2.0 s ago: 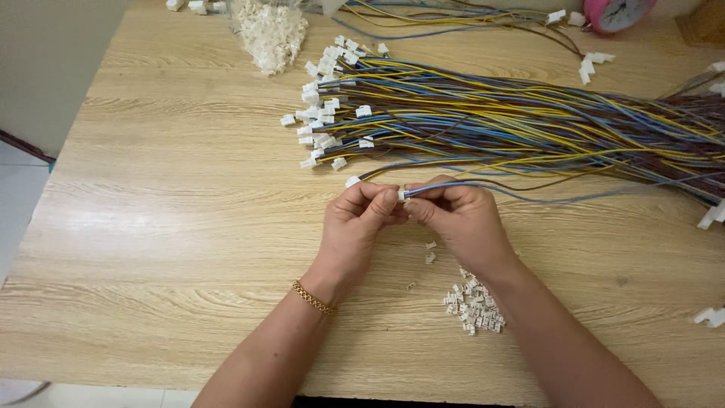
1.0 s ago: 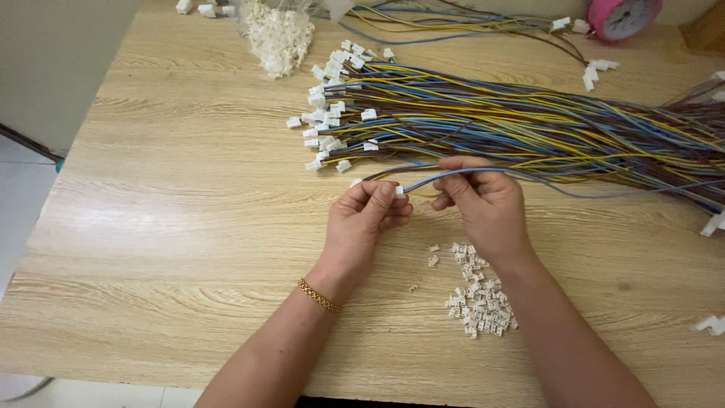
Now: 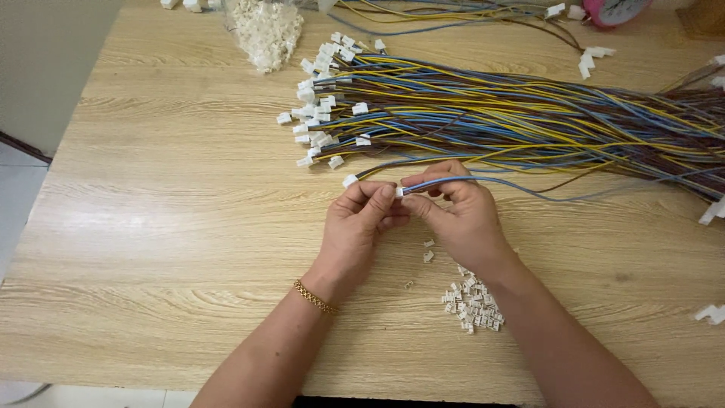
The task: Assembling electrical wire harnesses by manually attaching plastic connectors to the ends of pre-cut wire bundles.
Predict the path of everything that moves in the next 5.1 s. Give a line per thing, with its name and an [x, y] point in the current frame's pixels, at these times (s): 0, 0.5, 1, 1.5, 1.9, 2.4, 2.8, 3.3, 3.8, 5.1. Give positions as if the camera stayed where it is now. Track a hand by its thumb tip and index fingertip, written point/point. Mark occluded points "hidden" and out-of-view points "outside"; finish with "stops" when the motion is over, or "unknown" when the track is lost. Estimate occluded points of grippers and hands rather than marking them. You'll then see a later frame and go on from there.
blue, yellow and brown wire harness with white connectors: [510, 185] [510, 198] [512, 185] [506, 201] [507, 208] [504, 180] [515, 198] [518, 200] [516, 204] [516, 208]
small white plastic clip: [428, 243] [428, 243] [428, 243] [428, 249] [423, 228] [408, 208] [414, 196] [411, 195] [410, 199] [408, 200]
left hand: [385, 189]/[393, 192] [389, 191]/[397, 192] [393, 194]/[399, 195] [375, 179]/[388, 175] [378, 181]/[390, 181] [367, 177]/[379, 179] [378, 184]/[392, 182] [381, 186]/[394, 188] [387, 191]/[399, 190] [392, 192]/[401, 197]
right hand: [406, 203]/[404, 185] [407, 202]/[406, 186] [412, 202]/[413, 199] [433, 257]/[432, 243] [426, 230]/[427, 223] [410, 214]/[403, 203] [414, 203]/[407, 191] stops

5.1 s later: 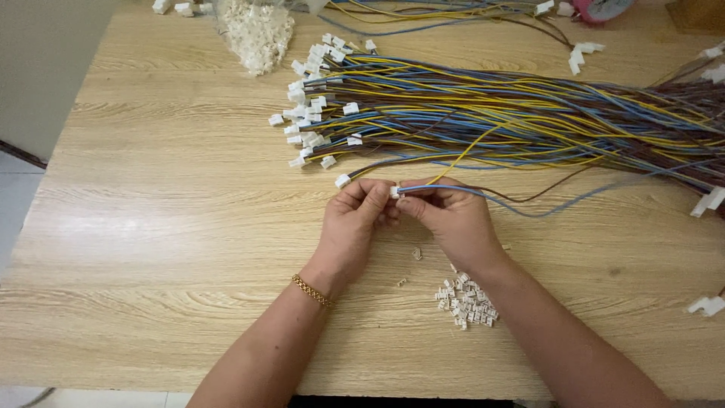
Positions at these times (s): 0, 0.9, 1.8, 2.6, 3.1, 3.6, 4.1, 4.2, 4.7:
blue, yellow and brown wire harness with white connectors: [504, 201] [504, 200] [502, 191] [507, 201] [508, 205] [506, 207] [453, 179] [508, 171] [519, 114]
left hand: [383, 187]/[392, 193] [377, 185]/[387, 192] [371, 180]/[382, 185] [386, 192]/[393, 192] [385, 192]/[393, 193] [382, 189]/[392, 189] [386, 162]/[391, 166] [420, 138]/[422, 144] [300, 88]/[306, 91]
right hand: [403, 201]/[398, 189] [404, 198]/[399, 186] [412, 196]/[402, 183] [410, 203]/[406, 185] [408, 206]/[405, 191] [409, 201]/[405, 190] [454, 219]/[456, 201] [482, 194]/[519, 115] outside

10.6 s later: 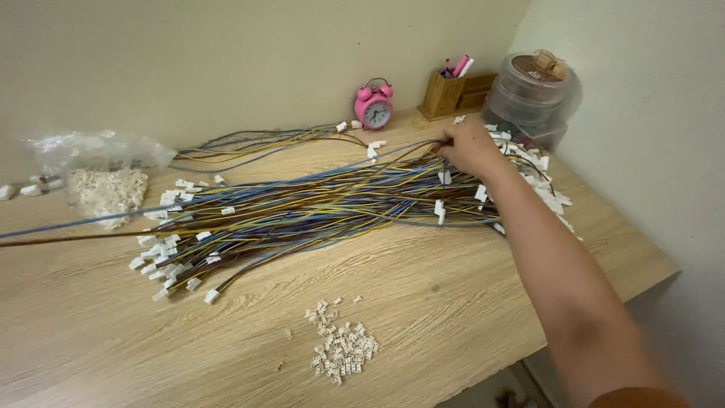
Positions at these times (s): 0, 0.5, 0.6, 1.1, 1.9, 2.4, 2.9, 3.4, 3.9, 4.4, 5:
blue, yellow and brown wire harness with white connectors: [227, 195] [237, 188] [237, 185] [303, 265] [404, 232] [416, 227] [444, 258] [445, 256] [439, 273] stops
right hand: [436, 152]/[438, 144] [451, 126]/[445, 123] [454, 124]/[447, 121] [441, 166]/[434, 159] [450, 189]/[441, 180] [469, 182]/[464, 175] [514, 177]/[517, 170] [505, 167]/[503, 162] [484, 172]/[483, 167] [471, 176]/[471, 169] [454, 183]/[448, 174]

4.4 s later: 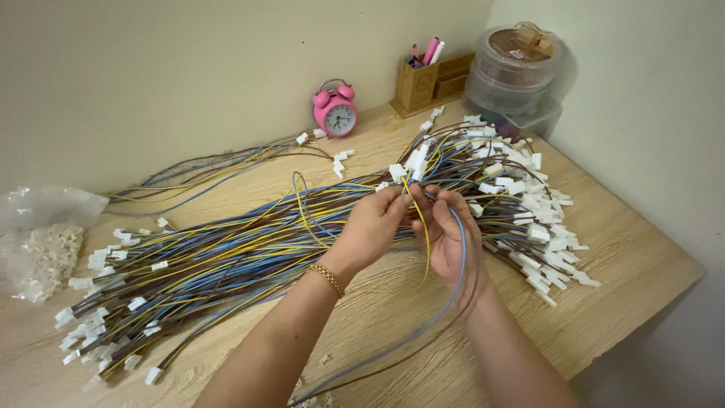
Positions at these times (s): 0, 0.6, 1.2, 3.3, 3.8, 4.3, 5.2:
blue, yellow and brown wire harness with white connectors: [419, 331] [419, 332] [411, 346] [350, 317] [436, 405] outside outside
pile of small white plastic clips: [305, 405] [305, 405] [305, 405] [305, 405] [305, 405] outside outside
left hand: [409, 198]/[410, 210] [381, 206]/[391, 188] [375, 210]/[394, 203] outside outside outside outside
right hand: [446, 202]/[444, 194] [428, 210]/[420, 198] [430, 209]/[416, 208] unknown

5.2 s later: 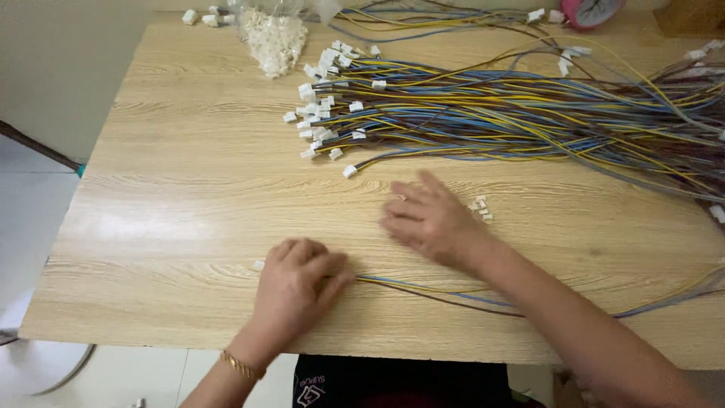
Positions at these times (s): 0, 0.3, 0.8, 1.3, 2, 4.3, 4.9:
blue, yellow and brown wire harness with white connectors: [487, 158] [487, 158] [487, 158] [487, 158] [487, 158] [528, 181] [528, 247]
pile of small white plastic clips: [423, 228] [413, 215] [442, 209] stops
left hand: [348, 275]/[343, 263] [365, 179]/[354, 160] [372, 160]/[364, 157] [350, 157]/[339, 148] [379, 78]/[373, 63] [351, 130]/[358, 129] [366, 186]/[377, 183]
right hand: [392, 237]/[382, 223] [428, 233]/[423, 217] [497, 186]/[493, 168] [500, 131]/[500, 118] [470, 133]/[470, 124] outside [478, 184]/[476, 176]

